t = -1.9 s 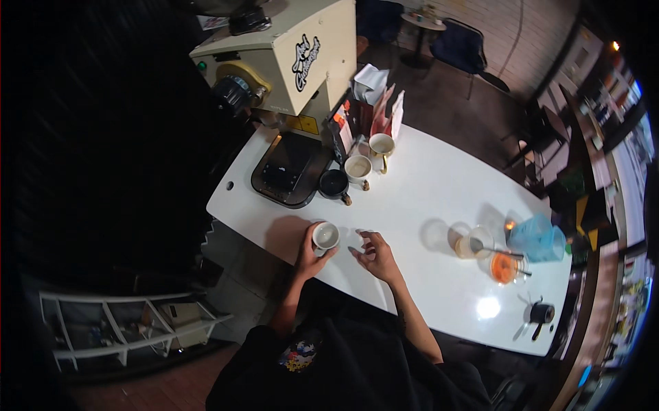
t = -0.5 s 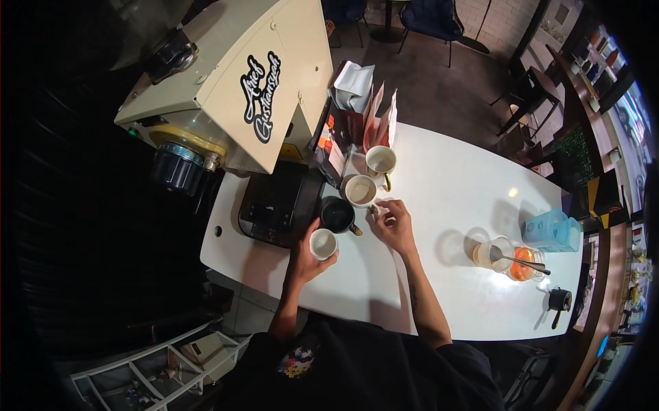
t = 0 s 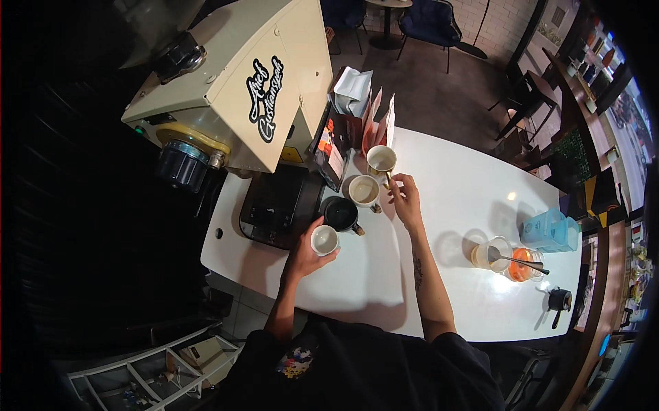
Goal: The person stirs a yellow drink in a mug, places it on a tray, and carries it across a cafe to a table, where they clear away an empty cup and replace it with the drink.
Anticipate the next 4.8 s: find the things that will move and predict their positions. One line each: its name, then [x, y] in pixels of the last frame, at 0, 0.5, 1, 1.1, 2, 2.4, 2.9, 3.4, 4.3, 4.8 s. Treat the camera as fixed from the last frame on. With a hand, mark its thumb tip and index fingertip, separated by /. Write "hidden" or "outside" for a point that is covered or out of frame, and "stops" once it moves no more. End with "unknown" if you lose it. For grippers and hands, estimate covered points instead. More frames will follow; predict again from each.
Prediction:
teal cup with white interior: [324, 240] [324, 235] [326, 223] stops
cream mug with gold handle: [381, 160] [390, 163] [408, 188] [409, 189] [406, 199] [414, 203] [443, 252] [456, 264] stops
left hand: [338, 253]/[325, 219] [337, 248]/[326, 213] [337, 238]/[326, 199] [338, 236]/[324, 196] [423, 229]/[393, 189] [428, 215]/[406, 186] [446, 264]/[441, 235] [462, 278]/[451, 248] [463, 277]/[455, 248] [465, 277]/[457, 249]
right hand: [390, 182]/[391, 178] [395, 185]/[394, 187] [414, 206]/[413, 208] [414, 210]/[413, 211] [472, 292]/[470, 291] [501, 281]/[509, 272] [516, 252]/[511, 256] [521, 257]/[513, 260] [532, 266]/[523, 267] [536, 271]/[526, 273]

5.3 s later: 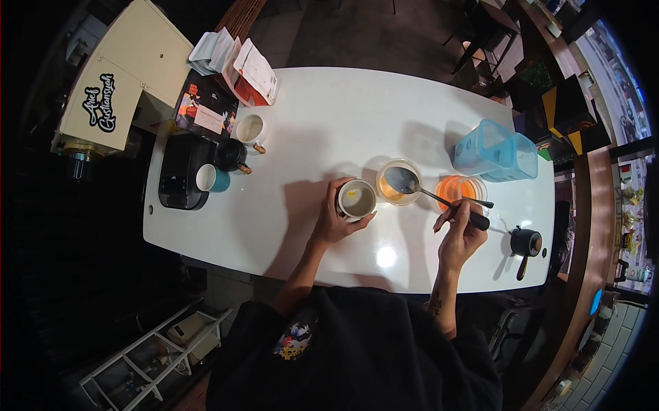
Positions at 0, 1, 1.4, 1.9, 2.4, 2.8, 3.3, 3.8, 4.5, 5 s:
cream mug with gold handle: [356, 200] [411, 252] [452, 246] [458, 251] stops
large metal spoon: [431, 195] [418, 190] stops
black gooseneck kettle: [525, 242] [521, 239] [516, 244] [511, 260] [520, 261] stops
left hand: [372, 216]/[355, 182] [413, 272]/[421, 238] [449, 266]/[460, 234] [455, 268]/[467, 236] stops
right hand: [466, 204]/[453, 202] [515, 258]/[542, 246] [509, 263]/[533, 246] [503, 287]/[525, 263] [512, 287]/[534, 264] [508, 288]/[529, 265] stops

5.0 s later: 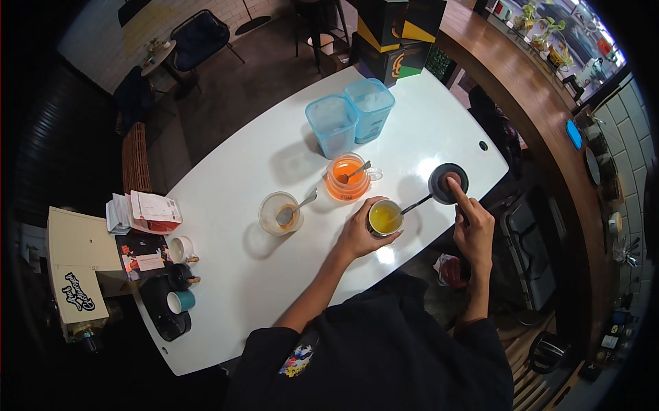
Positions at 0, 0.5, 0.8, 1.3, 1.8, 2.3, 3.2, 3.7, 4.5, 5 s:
cream mug with gold handle: [384, 218] [384, 217] [384, 217] [384, 216] [385, 216] [385, 215] [337, 223] stops
black gooseneck kettle: [447, 184] [445, 184] [450, 179] [447, 182] [446, 187] [439, 191] [413, 183] stops
small metal spoon: [355, 172] [355, 172] [355, 172] [355, 172] [355, 172] [355, 172] [355, 172] [358, 172] [350, 214] [339, 229]
right hand: [461, 213]/[454, 178] [460, 214]/[451, 178] [463, 210]/[456, 173] [461, 212]/[454, 176] [458, 215]/[453, 178] [449, 212]/[471, 175] [407, 182]/[418, 158] [369, 160]/[380, 162] [373, 207]/[372, 200] [344, 228]/[343, 223]

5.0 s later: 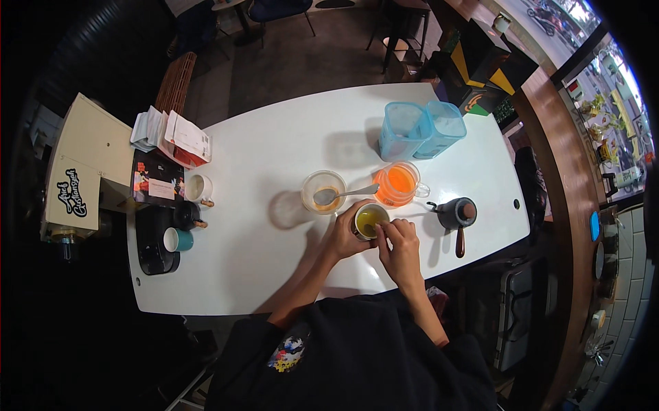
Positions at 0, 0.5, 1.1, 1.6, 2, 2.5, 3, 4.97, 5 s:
small metal spoon: [375, 229] [377, 226] [378, 229] [379, 221] [373, 227] [374, 225] [377, 219] stops

